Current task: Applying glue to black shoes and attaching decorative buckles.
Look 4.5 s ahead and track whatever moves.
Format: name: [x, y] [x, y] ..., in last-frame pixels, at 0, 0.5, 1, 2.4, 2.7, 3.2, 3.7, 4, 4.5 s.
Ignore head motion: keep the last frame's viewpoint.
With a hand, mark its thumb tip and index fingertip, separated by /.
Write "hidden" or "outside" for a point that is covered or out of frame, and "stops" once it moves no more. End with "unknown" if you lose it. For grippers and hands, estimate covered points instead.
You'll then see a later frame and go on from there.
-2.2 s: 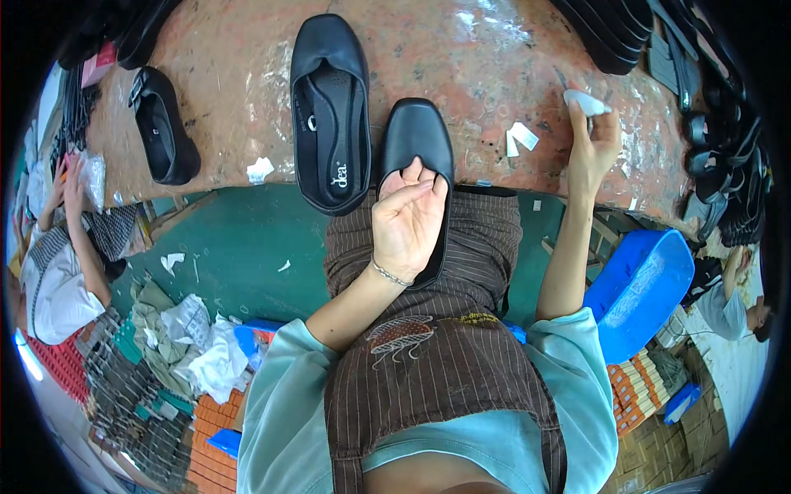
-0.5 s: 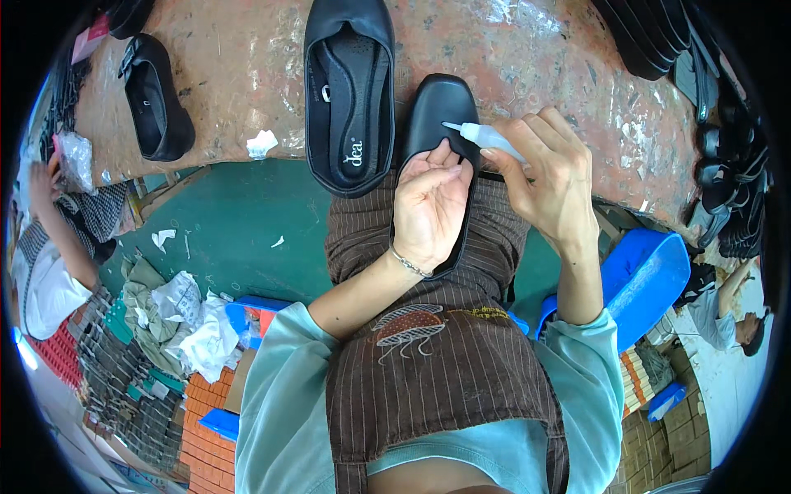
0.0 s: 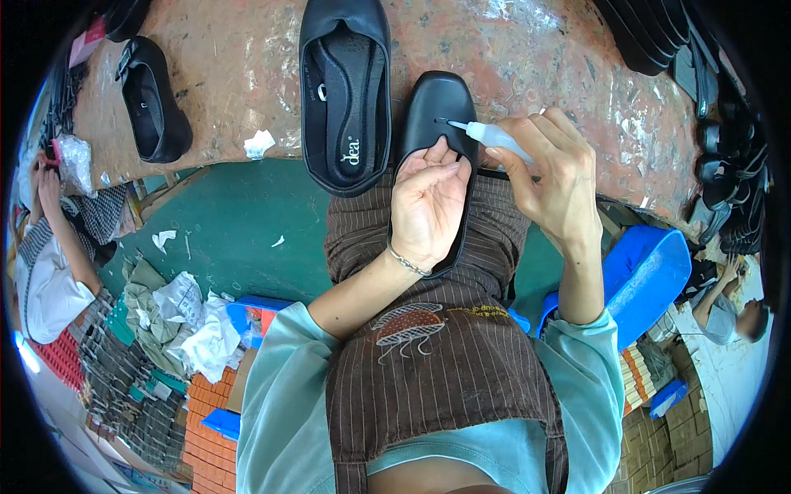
black flat shoe: [435, 162] [439, 157] [439, 161] [438, 161] [437, 160] [433, 159] [110, 202] [181, 55] [177, 59]
black flat shoe: [346, 90] [346, 90] [346, 90] [346, 90] [346, 90] [346, 90] [346, 90] [411, 89] [424, 93]
small white glue bottle: [494, 138] [603, 86] hidden [612, 84] stops
black strap with silver buckle: hidden hidden outside [444, 116] [442, 117] [437, 130] [216, 26] [148, 17] [147, 12]
left hand: [450, 164]/[448, 138] [450, 165]/[432, 158] [448, 170]/[431, 163] [446, 162]/[442, 135] [441, 148]/[443, 130] [437, 119]/[454, 123] [36, 243]/[30, 202] [152, 13]/[164, 13] outside
right hand: [498, 150]/[511, 140] [588, 95]/[585, 82] [534, 7]/outside [464, 138]/[459, 99] [461, 135]/[456, 99] [498, 136]/[502, 96] [392, 95]/[426, 57] [446, 117]/[465, 61] [599, 125]/[616, 113]

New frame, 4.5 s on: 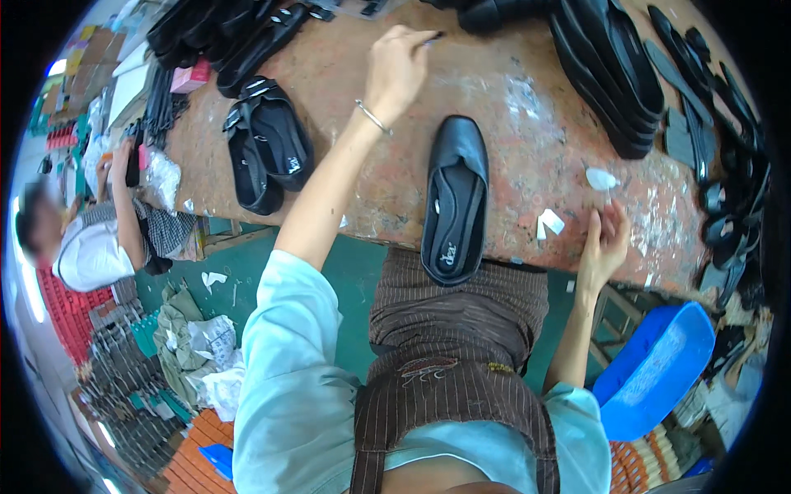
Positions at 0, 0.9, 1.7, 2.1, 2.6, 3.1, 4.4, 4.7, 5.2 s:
black flat shoe: [455, 199] [449, 205] [448, 269] stops
small white glue bottle: [601, 179] [569, 205] [481, 251] [481, 250] [481, 249] [477, 249] [509, 236] [611, 184] [602, 188]
black strap with silver buckle: [430, 38] [511, 155] stops
left hand: [425, 46]/[433, 38] [426, 150]/[448, 164] [436, 245]/[452, 239] [435, 247]/[451, 237] [434, 247]/[452, 236] [435, 246]/[453, 235] [433, 246]/[449, 236] stops
right hand: [595, 213]/[611, 199] [563, 207]/[567, 201] [490, 261]/[490, 244] [491, 258]/[492, 246] [492, 259]/[493, 247] [489, 258]/[493, 250] [516, 246]/[518, 231] [604, 186]/[611, 178] [520, 161]/[514, 142]

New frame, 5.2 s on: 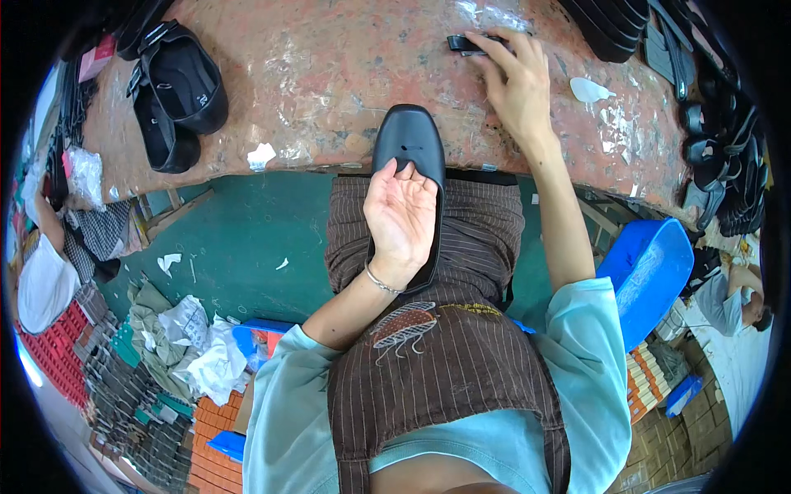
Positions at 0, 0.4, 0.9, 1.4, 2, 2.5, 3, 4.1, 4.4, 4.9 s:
black flat shoe: [407, 188] [400, 189] [397, 191] [393, 192] [400, 190] [389, 191] [377, 222] [379, 216] [376, 205] [384, 185]
black strap with silver buckle: [473, 44] [475, 75] [464, 93] [409, 147] [412, 145] [420, 157] [419, 173] [420, 165] [414, 149] [405, 132]
left hand: [385, 162]/[402, 149] [385, 166]/[400, 157] [387, 165]/[403, 153] [381, 162]/[408, 140] [400, 146]/[420, 139] [422, 153]/[437, 143] [424, 162]/[444, 151] [393, 156]/[423, 136] [391, 149]/[419, 130] [407, 254]/[396, 242]
right hand: [485, 59]/[478, 38] [495, 75]/[504, 60] [483, 109]/[481, 82] [433, 161]/[426, 131] [432, 163]/[427, 133] [442, 174]/[465, 113] [430, 163]/[457, 102] [436, 170]/[437, 143] [438, 168]/[448, 135] [434, 170]/[457, 114]

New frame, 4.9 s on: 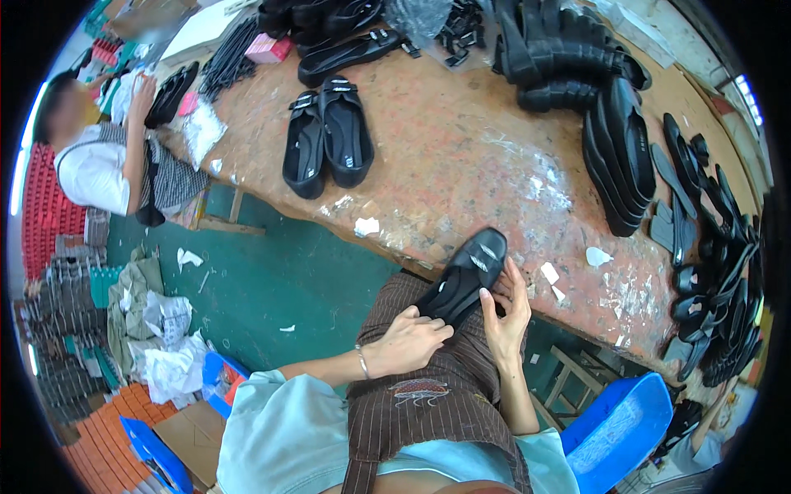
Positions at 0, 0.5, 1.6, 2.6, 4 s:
black flat shoe: [462, 282] [304, 76] hidden [316, 92] [316, 92]
black strap with silver buckle: [481, 258] hidden hidden hidden [329, 54]
stack of black flat shoes: hidden [740, 370] [732, 350] hidden [430, 143]
left hand: [437, 348]/[435, 335] [326, 112]/[302, 93] [501, 304]/[518, 260] [604, 319]/[595, 220] [443, 187]/[423, 149]
right hand: [486, 292]/[515, 259] [559, 333]/[564, 325] [701, 371]/[724, 373] unknown

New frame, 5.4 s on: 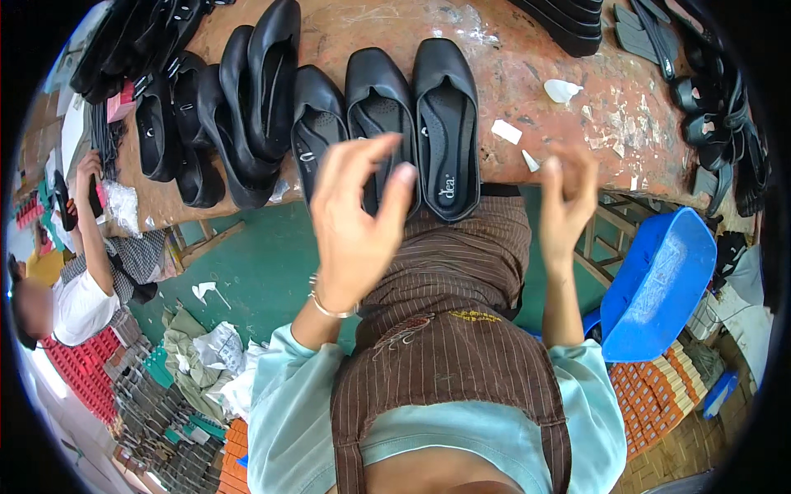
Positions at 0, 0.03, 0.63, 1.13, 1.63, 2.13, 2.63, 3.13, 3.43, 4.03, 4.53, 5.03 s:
small white glue bottle: [561, 90] [561, 90] [561, 90] [561, 90] [561, 90] [561, 90] [561, 90] [561, 90] [556, 90] [532, 143] [493, 172] [489, 169]
black flat shoe: [445, 128] [445, 128] [445, 128] [445, 128] [445, 128] [445, 128] [445, 128] [445, 128] [441, 125] [449, 196] stops
bunch of black buckle straps: hidden hidden outside outside outside outside [373, 2] [379, 25] stops
left hand: [394, 168]/[377, 130] [422, 176]/[407, 130] outside outside outside outside [418, 40]/outside [470, 185]/[469, 141] [433, 74]/[442, 70] [447, 171]/[447, 170] [440, 178]/[454, 169] [442, 178]/[456, 169]
right hand: [515, 176]/[537, 152] [543, 155]/[567, 135] [404, 14]/outside [424, 80]/[409, 67] [505, 116]/[494, 104] [536, 140]/[528, 127] [549, 164]/[542, 150] [603, 131]/[616, 110] [545, 106]/[573, 88] [525, 149]/[526, 136] [497, 184]/[499, 161] [494, 181]/[498, 161]

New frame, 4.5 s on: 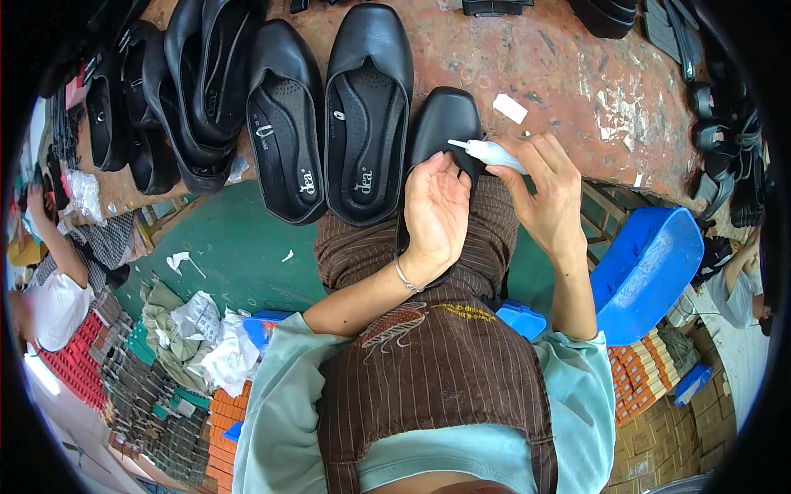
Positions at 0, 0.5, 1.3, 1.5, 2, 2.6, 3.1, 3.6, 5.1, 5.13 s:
small white glue bottle: [494, 154] [490, 151] [488, 150] [491, 152] [490, 151] [591, 107] [602, 94] stops
black strap with silver buckle: hidden hidden hidden hidden hidden hidden hidden [491, 53] [451, 133] [451, 133]
right hand: [497, 167]/[502, 141] [494, 165]/[502, 142] [493, 162]/[506, 153] [496, 164]/[510, 155] [498, 163]/[508, 153] [582, 116]/[585, 102] [604, 109]/[620, 89] [512, 63]/[510, 48] [474, 154]/[470, 121] [473, 154]/[469, 121]

